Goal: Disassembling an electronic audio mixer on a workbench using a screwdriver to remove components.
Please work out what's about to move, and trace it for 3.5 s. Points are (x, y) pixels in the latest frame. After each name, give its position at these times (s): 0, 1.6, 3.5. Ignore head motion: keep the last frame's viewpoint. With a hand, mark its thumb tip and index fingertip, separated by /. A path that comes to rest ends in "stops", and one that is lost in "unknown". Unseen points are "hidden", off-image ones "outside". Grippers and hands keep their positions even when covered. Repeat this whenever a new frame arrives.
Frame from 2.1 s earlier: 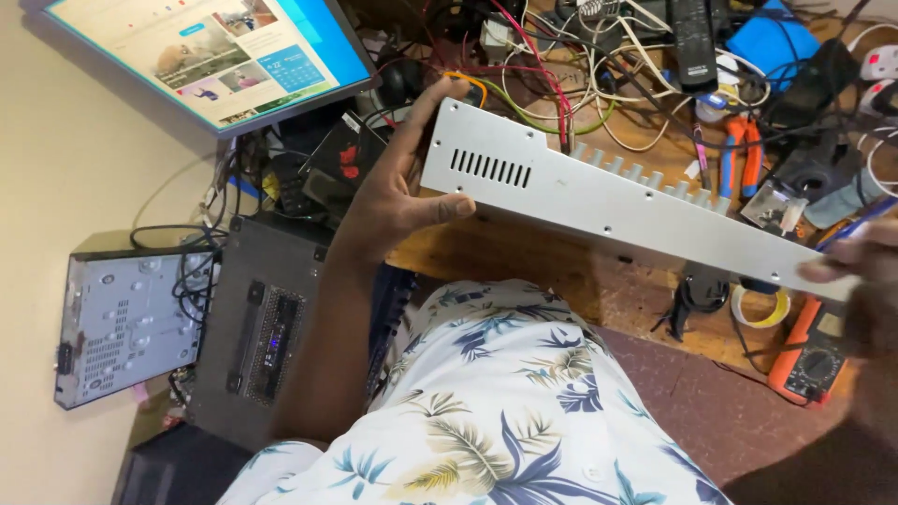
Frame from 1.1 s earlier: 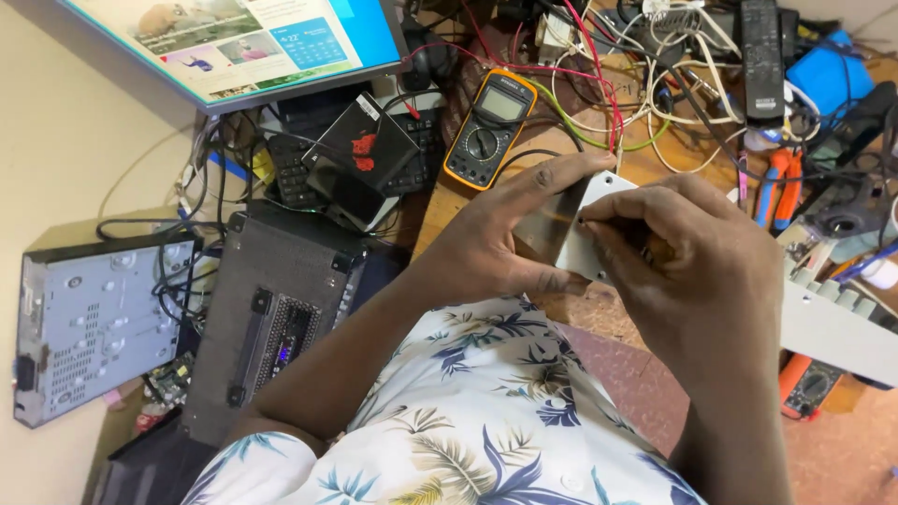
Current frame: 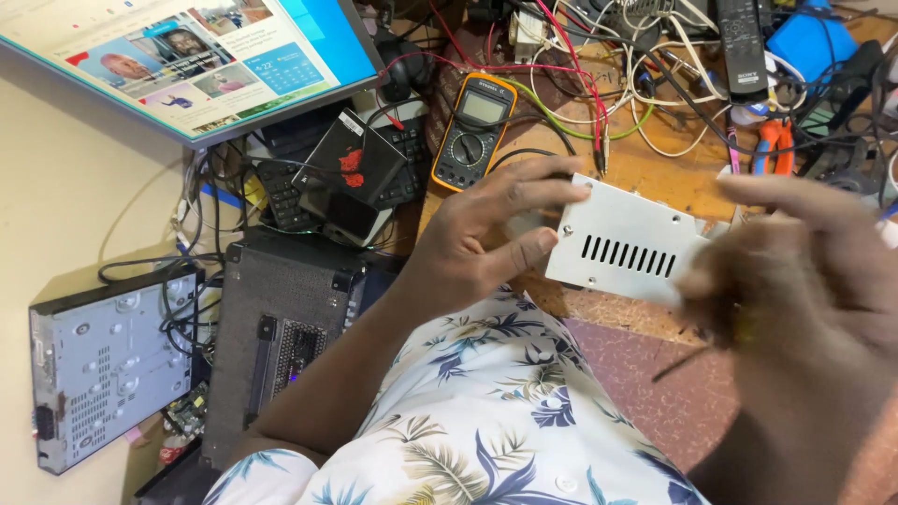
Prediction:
silver audio mixer: (688, 260) (738, 290) (727, 292)
yellow-handled screwdriver: (716, 344) (785, 266) hidden
left hand: (554, 234)/(579, 195) (562, 231)/(576, 230) (603, 303)/(600, 170)
right hand: (770, 238)/(730, 184) (868, 285)/(868, 217) unknown

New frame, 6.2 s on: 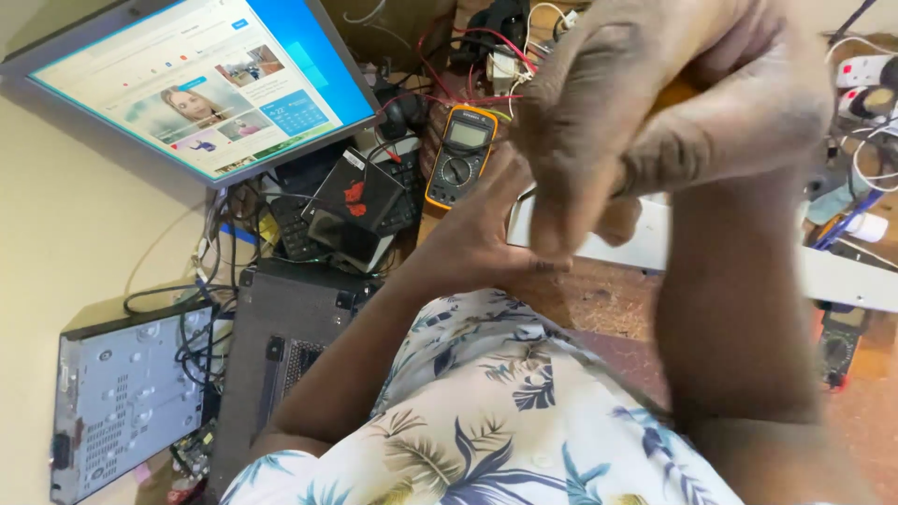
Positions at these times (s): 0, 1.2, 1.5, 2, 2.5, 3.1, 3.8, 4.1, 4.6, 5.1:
silver audio mixer: (657, 241) (688, 242) (714, 248) (733, 246) (722, 252) (715, 240) (709, 243) (716, 237) (680, 260) (617, 258)
yellow-handled screwdriver: hidden hidden (554, 68) (584, 41) (602, 45) (619, 76) (611, 97) (607, 106) (603, 115) (575, 140)
small silver screw: hidden hidden hidden hidden (562, 209) hidden hidden hidden (542, 213) hidden
left hand: (570, 260)/(552, 142) (556, 252)/(538, 176) (570, 258)/(547, 145) (572, 258)/(549, 136) (567, 258)/(546, 155) (564, 251)/(547, 163) (560, 255)/(511, 130) (565, 252)/(547, 175) (570, 265)/(548, 151) (568, 268)/(538, 142)

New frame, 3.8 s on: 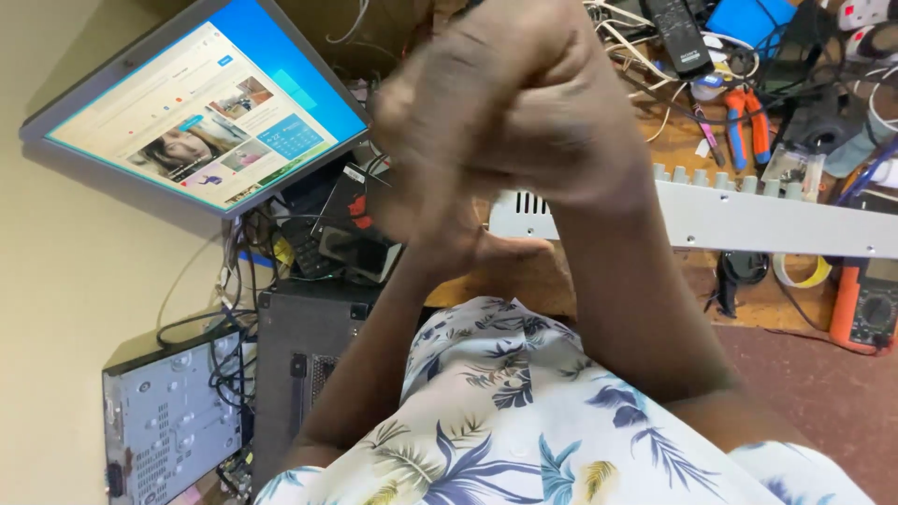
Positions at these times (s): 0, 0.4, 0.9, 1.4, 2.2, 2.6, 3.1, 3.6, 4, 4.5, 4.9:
silver audio mixer: (685, 216) (684, 209) (650, 237) (587, 242) (734, 290) (734, 290) (734, 290) (801, 237) (724, 230) (719, 222) (699, 219)
yellow-handled screwdriver: (522, 85) (529, 94) (536, 103) (509, 131) (494, 130) (500, 147) (560, 79) (775, 246) (836, 294) (834, 298) (886, 263)
small silver screw: hidden hidden (499, 198) hidden hidden hidden hidden hidden (456, 190) stops
left hand: (547, 246)/(482, 129) (545, 242)/(520, 168) (552, 255)/(515, 145) (549, 258)/(505, 137) (479, 209)/(480, 221) (479, 204)/(479, 222) (515, 183)/(524, 176) (586, 231)/(603, 209) (815, 265)/(827, 181) (827, 258)/(832, 177) (834, 258)/(831, 178)
right hand: (455, 139)/(423, 198) (409, 65)/(432, 81) (527, 120)/(510, 59) (496, 152)/(499, 113) (465, 169)/(453, 80) (456, 175)/(467, 100) (512, 128)/(556, 50) unknown

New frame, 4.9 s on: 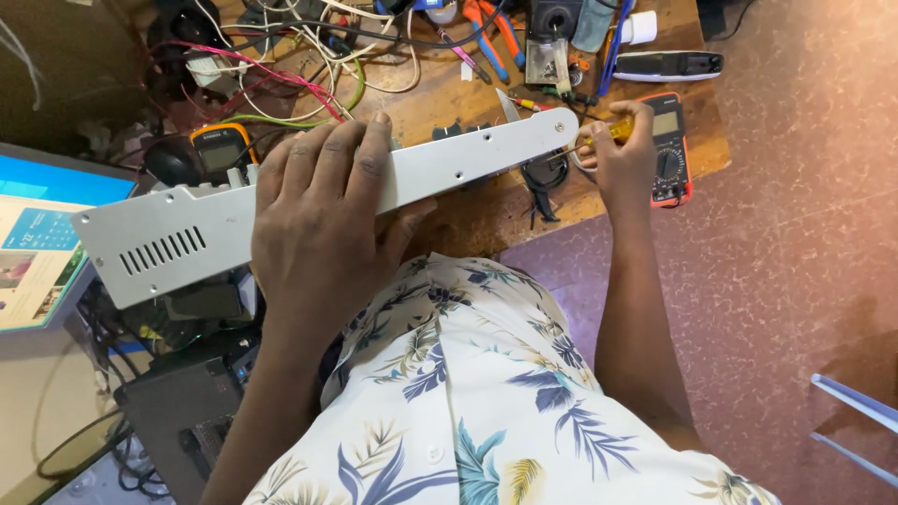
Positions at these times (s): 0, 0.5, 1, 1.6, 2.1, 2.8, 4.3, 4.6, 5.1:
yellow-handled screwdriver: (606, 133) hidden hidden hidden (594, 156) (605, 197) (588, 218) (600, 215) (597, 207)
left hand: (431, 196)/(380, 120) (430, 195)/(377, 121) (427, 196)/(375, 121) (426, 192)/(376, 119) (430, 194)/(381, 122) (543, 227)/(555, 223) (529, 176)/(527, 176) (530, 176)/(529, 171) (532, 173)/(533, 168)
right hand: (599, 123)/(609, 111) (562, 126)/(562, 101) (562, 126)/(558, 99) (559, 127)/(550, 106) (581, 155)/(584, 144) (614, 189)/(617, 186) (603, 223)/(605, 220) (613, 222)/(617, 219) (609, 211)/(612, 205)

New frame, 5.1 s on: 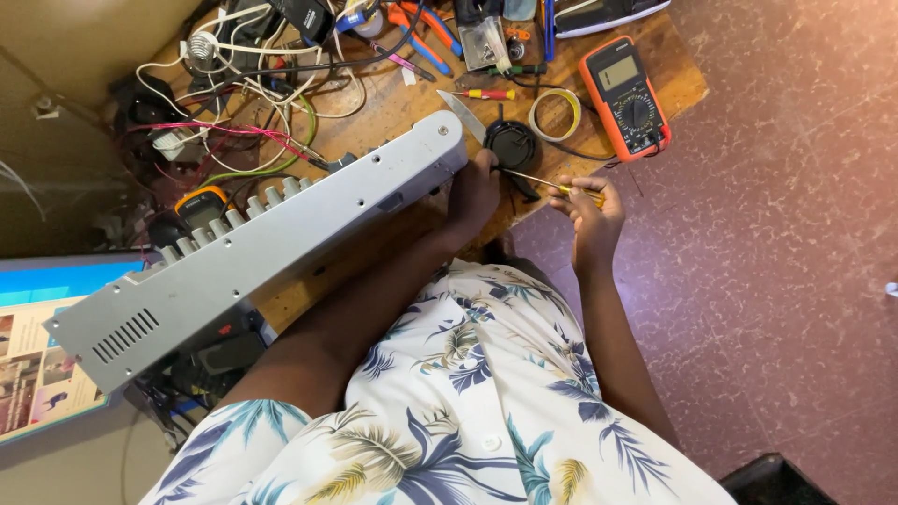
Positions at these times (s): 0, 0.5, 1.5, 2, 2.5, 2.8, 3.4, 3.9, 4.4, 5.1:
yellow-handled screwdriver: (560, 188) (562, 189) (556, 194) (557, 192) (559, 194) (567, 196) (623, 212) (579, 212) (539, 118) (195, 85)
left hand: (495, 167)/(495, 162) (498, 168)/(495, 162) (500, 169)/(495, 164) (503, 171)/(496, 162) (502, 168)/(498, 165) (504, 181)/(497, 182) (478, 237)/(495, 238) (371, 315)/(403, 286) (347, 277)/(359, 253) (331, 180)/(334, 210)
right hand: (573, 189)/(575, 183) (577, 189)/(581, 183) (577, 196)/(580, 192) (577, 195)/(579, 190) (580, 195)/(583, 190) (591, 197)/(592, 191) (660, 211)/(674, 189) (636, 205)/(644, 170) (583, 80)/(550, 48) (153, 113)/(141, 51)

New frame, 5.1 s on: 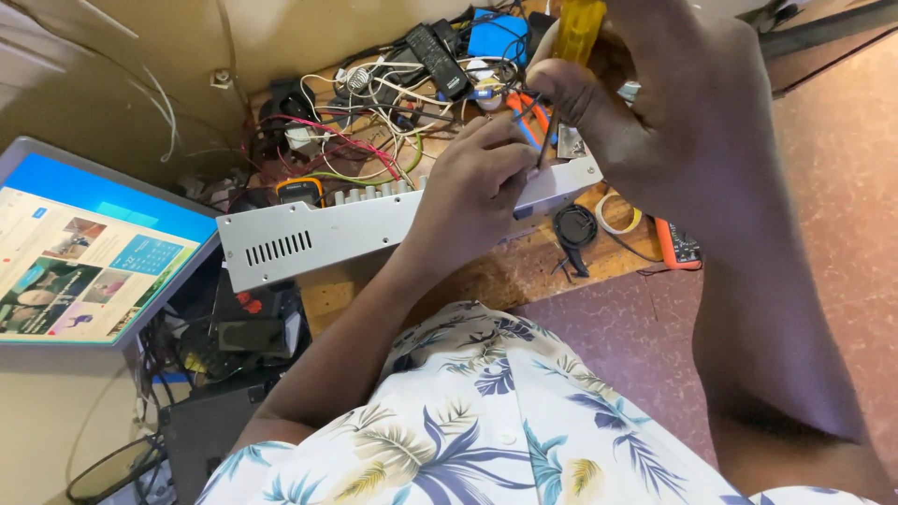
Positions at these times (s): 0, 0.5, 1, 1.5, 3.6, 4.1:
yellow-handled screwdriver: (571, 56) (563, 68) (583, 71) (589, 75) (726, 101) (653, 227)
left hand: (525, 164)/(524, 183) (560, 156)/(556, 156) (554, 161)/(564, 163) (542, 159)/(552, 165) (565, 163)/(574, 148) (615, 279)/(611, 281)
right hand: (528, 65)/(560, 31) (518, 101)/(548, 26) (550, 87)/(546, 56) (523, 99)/(574, 64) (802, 52)/(847, 83) (663, 216)/(675, 219)

